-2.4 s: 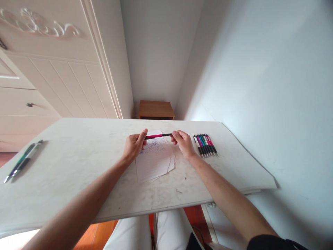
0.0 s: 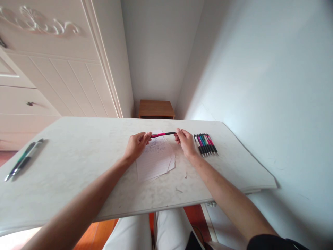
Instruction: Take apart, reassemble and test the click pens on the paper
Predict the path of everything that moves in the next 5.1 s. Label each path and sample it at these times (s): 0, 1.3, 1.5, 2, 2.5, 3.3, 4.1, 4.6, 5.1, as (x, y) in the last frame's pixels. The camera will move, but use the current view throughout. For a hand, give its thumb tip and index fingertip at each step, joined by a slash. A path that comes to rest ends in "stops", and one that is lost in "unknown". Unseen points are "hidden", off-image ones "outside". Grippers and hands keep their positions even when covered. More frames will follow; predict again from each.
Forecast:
pink pen barrel: (158, 135) (157, 135) (157, 135) (154, 135) (148, 134) (141, 134) (132, 136) stops
black pen grip section: (171, 133) (171, 133) (170, 134) (170, 133) (174, 132) (173, 134) (172, 136) (170, 136) (165, 139)
thin ink refill: hidden hidden hidden hidden (161, 135) (159, 138) (157, 140) (156, 140) hidden
left hand: (151, 133)/(150, 142) (157, 140)/(152, 132) (153, 136)/(152, 138) (149, 132)/(147, 142) (143, 132)/(145, 132) (137, 130)/(140, 131) (129, 136)/(130, 136) (135, 131)/(133, 127) (161, 147)/(160, 140)

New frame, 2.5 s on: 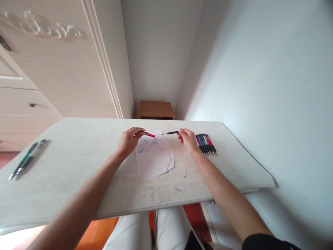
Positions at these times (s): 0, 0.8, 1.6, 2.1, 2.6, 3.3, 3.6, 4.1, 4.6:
pink pen barrel: (148, 134) (141, 134) (133, 136) stops
black pen grip section: (173, 133) (172, 134) (172, 137) (170, 136) (164, 139) (162, 139) stops
thin ink refill: (161, 135) (159, 138) (157, 140) (156, 140) hidden hidden hidden hidden hidden
left hand: (143, 132)/(146, 132) (137, 131)/(141, 131) (129, 136)/(130, 136) (136, 131)/(133, 127) (161, 147)/(160, 140) (156, 140)/(156, 141) (156, 141)/(158, 143) (156, 141)/(157, 145) (154, 137)/(152, 147)
right hand: (179, 128)/(179, 136) (178, 130)/(178, 137) (177, 132)/(178, 139) (175, 130)/(176, 139) (172, 132)/(171, 141) (168, 136)/(168, 144) (168, 137)/(169, 144) (168, 138)/(169, 145) (166, 141)/(165, 141)

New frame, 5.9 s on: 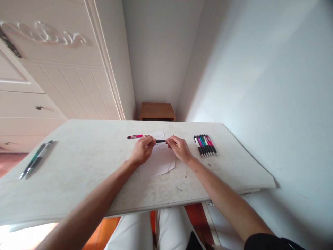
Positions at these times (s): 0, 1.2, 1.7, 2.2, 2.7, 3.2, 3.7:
left hand: (155, 140)/(153, 147) (158, 147)/(159, 144) (151, 142)/(153, 142) (149, 139)/(150, 142) (154, 139)/(154, 142) (150, 139)/(151, 141) (150, 141)/(151, 144)
right hand: (168, 140)/(167, 146) (174, 140)/(170, 139) (172, 141)/(168, 139) (171, 140)/(168, 138) (168, 142)/(165, 141) (172, 139)/(169, 139) (177, 137)/(173, 137)

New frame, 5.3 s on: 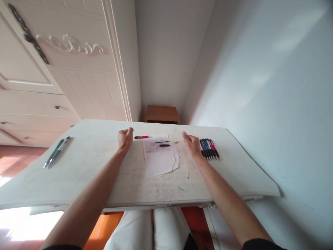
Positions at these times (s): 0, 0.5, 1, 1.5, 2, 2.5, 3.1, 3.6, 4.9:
right hand: (183, 133)/(188, 144) (181, 134)/(185, 146) (184, 133)/(184, 143) (180, 136)/(179, 143) (177, 138)/(178, 145) (176, 139)/(176, 143) (175, 138)/(173, 139) (158, 138)/(157, 139) (156, 136)/(156, 138)

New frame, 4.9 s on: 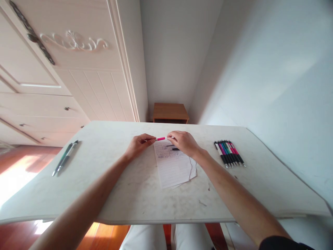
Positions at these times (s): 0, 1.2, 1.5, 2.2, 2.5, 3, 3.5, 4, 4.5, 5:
thin ink refill: (171, 146) (171, 146) (171, 146) (171, 146) (171, 146) (171, 146) (171, 146) (171, 146) (175, 146) (174, 140)
right hand: (168, 139)/(168, 140) (166, 149)/(164, 149) (165, 148)/(165, 150) (171, 135)/(167, 132) (169, 132)/(169, 132) (165, 136)/(165, 136) (163, 140)/(164, 139) (181, 135)/(180, 134) (181, 143)/(180, 145) (181, 138)/(181, 140)

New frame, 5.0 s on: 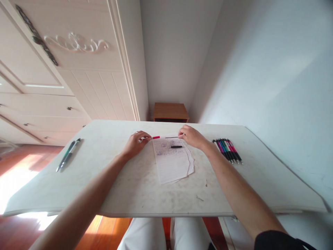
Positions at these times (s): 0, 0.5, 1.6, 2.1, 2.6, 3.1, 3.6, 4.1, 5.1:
thin ink refill: (172, 138) (171, 137) (166, 139) (164, 139) (162, 139) (164, 138) (166, 138) (169, 138) (173, 141)
small silver pen tip cone: (189, 143) (189, 143) (189, 143) (189, 143) (189, 143) (189, 143) (189, 143) (189, 143) (183, 140)
right hand: (180, 136)/(180, 138) (178, 136)/(178, 139) (173, 137)/(172, 140) (171, 137)/(172, 140) (170, 137)/(170, 141) (185, 128)/(185, 130) (193, 143)/(192, 144) (189, 137)/(188, 139) (183, 140)/(181, 141)

